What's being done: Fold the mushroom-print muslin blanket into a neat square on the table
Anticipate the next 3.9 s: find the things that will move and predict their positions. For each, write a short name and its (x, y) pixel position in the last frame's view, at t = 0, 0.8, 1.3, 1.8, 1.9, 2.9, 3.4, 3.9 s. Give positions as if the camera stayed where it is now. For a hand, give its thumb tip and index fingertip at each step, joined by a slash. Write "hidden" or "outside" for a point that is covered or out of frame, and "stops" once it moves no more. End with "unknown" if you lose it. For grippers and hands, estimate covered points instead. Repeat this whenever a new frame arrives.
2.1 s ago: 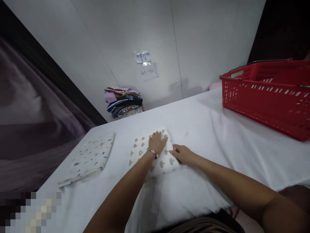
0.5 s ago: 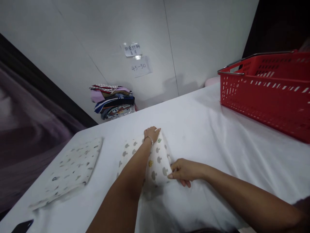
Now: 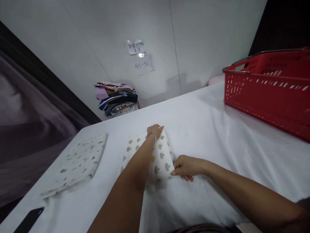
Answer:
mushroom-print muslin blanket: (151, 155) (151, 158) (147, 159) (147, 160) (149, 158) (173, 151) (172, 144) (170, 148)
left hand: (163, 126)/(161, 129) (164, 136)/(161, 130) (146, 148)/(142, 141) (134, 145)/(132, 141) (129, 148)/(126, 145) (140, 155)/(141, 160) (154, 167)/(152, 170) (149, 155)/(149, 161)
right hand: (173, 176)/(181, 176) (173, 177)/(183, 178) (154, 179)/(152, 163) (159, 175)/(158, 156) (162, 163)/(165, 147) (188, 134)/(195, 124) (183, 132)/(181, 123) (151, 160)/(156, 162)

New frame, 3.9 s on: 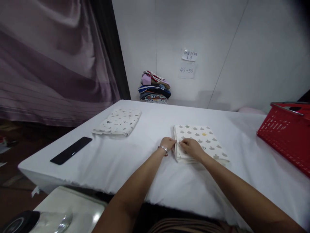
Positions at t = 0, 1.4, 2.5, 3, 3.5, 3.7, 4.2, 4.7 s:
left hand: (176, 141)/(175, 145) (178, 145)/(175, 145) (175, 144)/(174, 146) (175, 134)/(173, 138) (175, 126)/(173, 128) (172, 126)/(171, 128) (171, 127)/(174, 126) (171, 126)/(175, 127)
right hand: (180, 143)/(181, 148) (180, 144)/(180, 146) (176, 146)/(178, 146) (179, 147)/(177, 146) (178, 148)/(178, 149) stops

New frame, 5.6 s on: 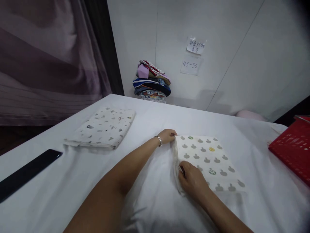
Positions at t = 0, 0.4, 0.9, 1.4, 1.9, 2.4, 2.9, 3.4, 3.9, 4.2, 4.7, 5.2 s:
left hand: (174, 138)/(177, 138) (173, 137)/(176, 137) (172, 138)/(175, 137) (175, 142)/(172, 145) (178, 147)/(175, 150) (180, 148)/(175, 152) (191, 159)/(188, 158) (189, 169)/(188, 171) (191, 171)/(188, 170) (200, 185)/(192, 172) (193, 186)/(195, 179) (189, 186)/(199, 180)
right hand: (183, 172)/(182, 174) (182, 175)/(180, 176) (177, 177)/(178, 176) (178, 187)/(175, 181) (180, 190)/(175, 183) (179, 189)/(176, 186) (179, 195)/(174, 187) (237, 217)/(226, 205) (240, 190)/(233, 174) (241, 189)/(233, 173) (242, 189)/(234, 173) (246, 187)/(236, 173)

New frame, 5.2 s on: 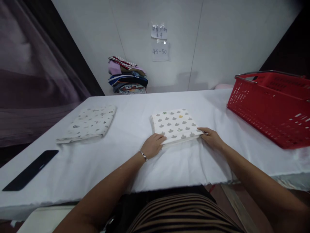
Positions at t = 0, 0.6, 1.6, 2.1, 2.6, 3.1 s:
left hand: (162, 145)/(168, 139) (156, 147)/(158, 143) (151, 122)/(150, 115) (150, 119)/(153, 117) (148, 119)/(149, 118) (153, 122)/(153, 121)
right hand: (203, 135)/(198, 129) (180, 146)/(174, 136) (164, 143)/(162, 134) (165, 146)/(162, 137) (164, 146)/(161, 137) (161, 131)/(159, 127)

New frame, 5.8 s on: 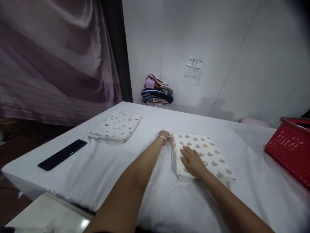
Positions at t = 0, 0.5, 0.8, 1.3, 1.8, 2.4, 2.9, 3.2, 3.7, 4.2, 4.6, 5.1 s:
left hand: (173, 132)/(172, 132) (174, 135)/(176, 133) (173, 136)/(175, 134) (173, 136)/(174, 134) (172, 139)/(171, 140) (174, 142)/(174, 146) unknown
right hand: (182, 158)/(180, 150) (182, 157)/(180, 150) (182, 157)/(180, 150) (182, 157)/(180, 150) (182, 153)/(179, 152) (180, 149)/(178, 151) (178, 148)/(176, 150) (178, 149)/(176, 151) (174, 152)/(175, 154) (168, 175)/(172, 161) (166, 180)/(168, 165) (165, 185)/(166, 167)

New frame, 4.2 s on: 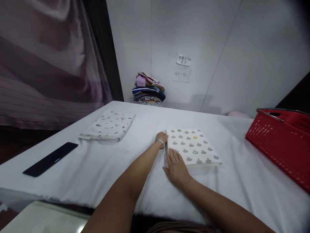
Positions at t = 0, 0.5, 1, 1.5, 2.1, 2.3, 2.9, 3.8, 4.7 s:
left hand: (168, 136)/(167, 138) (170, 133)/(168, 128) (171, 132)/(171, 129) (169, 131)/(169, 130) (171, 131)/(170, 128) (177, 137)/(174, 132) (176, 137)/(174, 132) (167, 152)/(167, 153) (166, 137)/(165, 138)
right hand: (163, 168)/(166, 155) (162, 172)/(163, 158) (161, 176)/(162, 161) (161, 178)/(162, 162) (159, 180)/(161, 162) (159, 184)/(161, 165) (202, 149)/(202, 141) (176, 168)/(173, 162) (174, 168)/(171, 166)

